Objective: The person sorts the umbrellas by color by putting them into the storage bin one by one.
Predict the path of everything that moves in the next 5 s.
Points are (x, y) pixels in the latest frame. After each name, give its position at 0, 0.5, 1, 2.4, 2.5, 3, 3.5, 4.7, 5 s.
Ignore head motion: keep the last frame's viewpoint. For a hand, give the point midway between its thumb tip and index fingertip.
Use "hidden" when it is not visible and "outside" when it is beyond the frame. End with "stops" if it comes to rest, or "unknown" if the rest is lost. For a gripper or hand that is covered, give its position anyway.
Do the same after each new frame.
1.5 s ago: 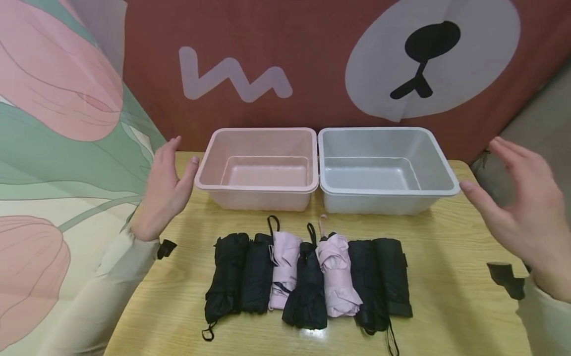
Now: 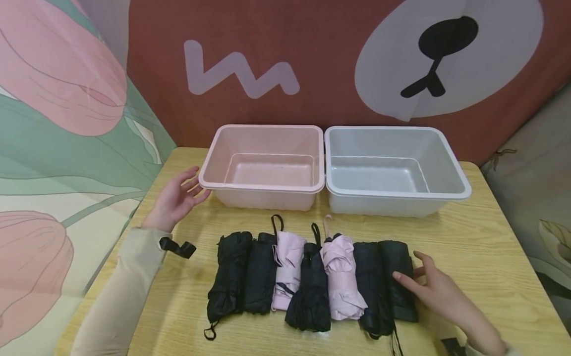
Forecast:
black folded umbrella: (399, 279) (399, 279) (399, 278) (407, 269) (408, 264) (413, 240) (406, 209) (355, 154) (342, 152)
right hand: (410, 263) (402, 267) (404, 267) (416, 254) (419, 249) (429, 229) (425, 198) (367, 145) (352, 143)

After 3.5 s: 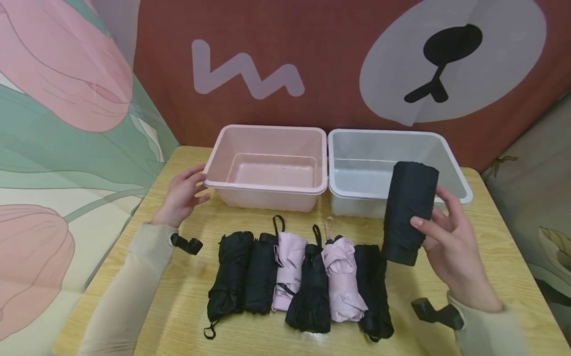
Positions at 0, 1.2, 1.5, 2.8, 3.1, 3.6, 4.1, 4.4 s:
black folded umbrella: (410, 212) (359, 156) (347, 155) (326, 151) (322, 152) (320, 155) (318, 157) (308, 171)
right hand: (428, 201) (371, 148) (357, 146) (338, 144) (332, 144) (331, 146) stops

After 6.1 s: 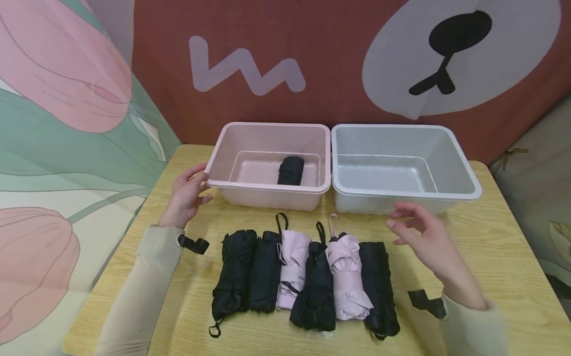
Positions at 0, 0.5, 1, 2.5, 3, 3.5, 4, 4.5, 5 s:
black folded umbrella: (378, 288) (378, 288) (378, 288) (379, 288) (388, 272) (406, 254) (415, 238) (420, 223) (413, 198)
right hand: (393, 214) (384, 244) (380, 257) (380, 260) (395, 245) (417, 233) (424, 221) (430, 201) (423, 177)

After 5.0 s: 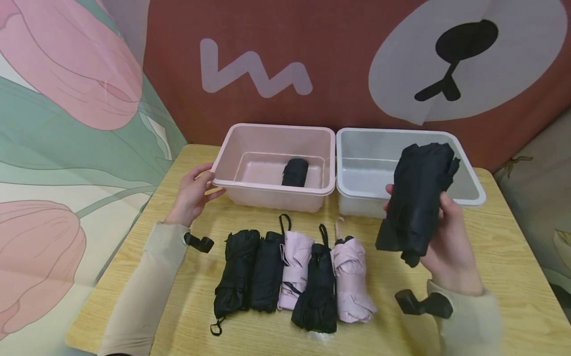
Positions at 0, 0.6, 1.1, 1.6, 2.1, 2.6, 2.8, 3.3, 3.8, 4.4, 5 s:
black folded umbrella: (418, 201) (396, 157) (354, 146) (324, 147) (303, 148) (295, 147) (293, 147) (291, 147) (287, 151) (265, 171) (265, 171)
right hand: (427, 181) (407, 140) (365, 133) (334, 141) (310, 143) (303, 141) (301, 140) (296, 139) (290, 146) (293, 153) (324, 141)

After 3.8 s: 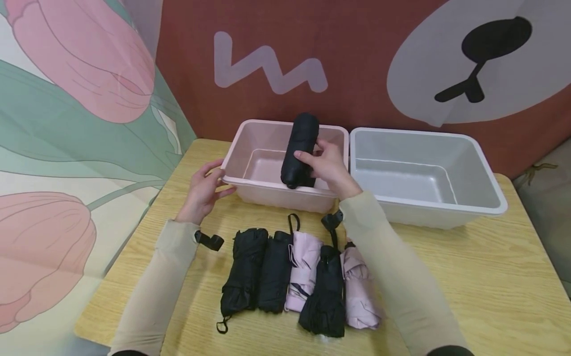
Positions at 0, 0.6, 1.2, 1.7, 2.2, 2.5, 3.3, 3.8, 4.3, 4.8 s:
black folded umbrella: (300, 150) (277, 170) stops
right hand: (304, 145) (306, 153) (340, 141) (376, 145) (406, 166) (405, 202) (369, 259) (364, 263) stops

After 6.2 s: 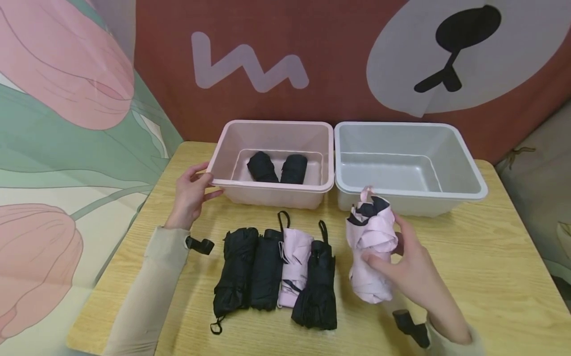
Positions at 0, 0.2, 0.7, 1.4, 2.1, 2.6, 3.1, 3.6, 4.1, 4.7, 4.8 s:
pink folded umbrella: (371, 249) (380, 237) (407, 208) (420, 180) (426, 158) (406, 150) (387, 146) (378, 148) (370, 149) (366, 152) (365, 152)
right hand: (379, 232) (388, 226) (408, 208) (424, 180) (423, 162) (408, 152) (391, 146) (385, 148) (381, 147) stops

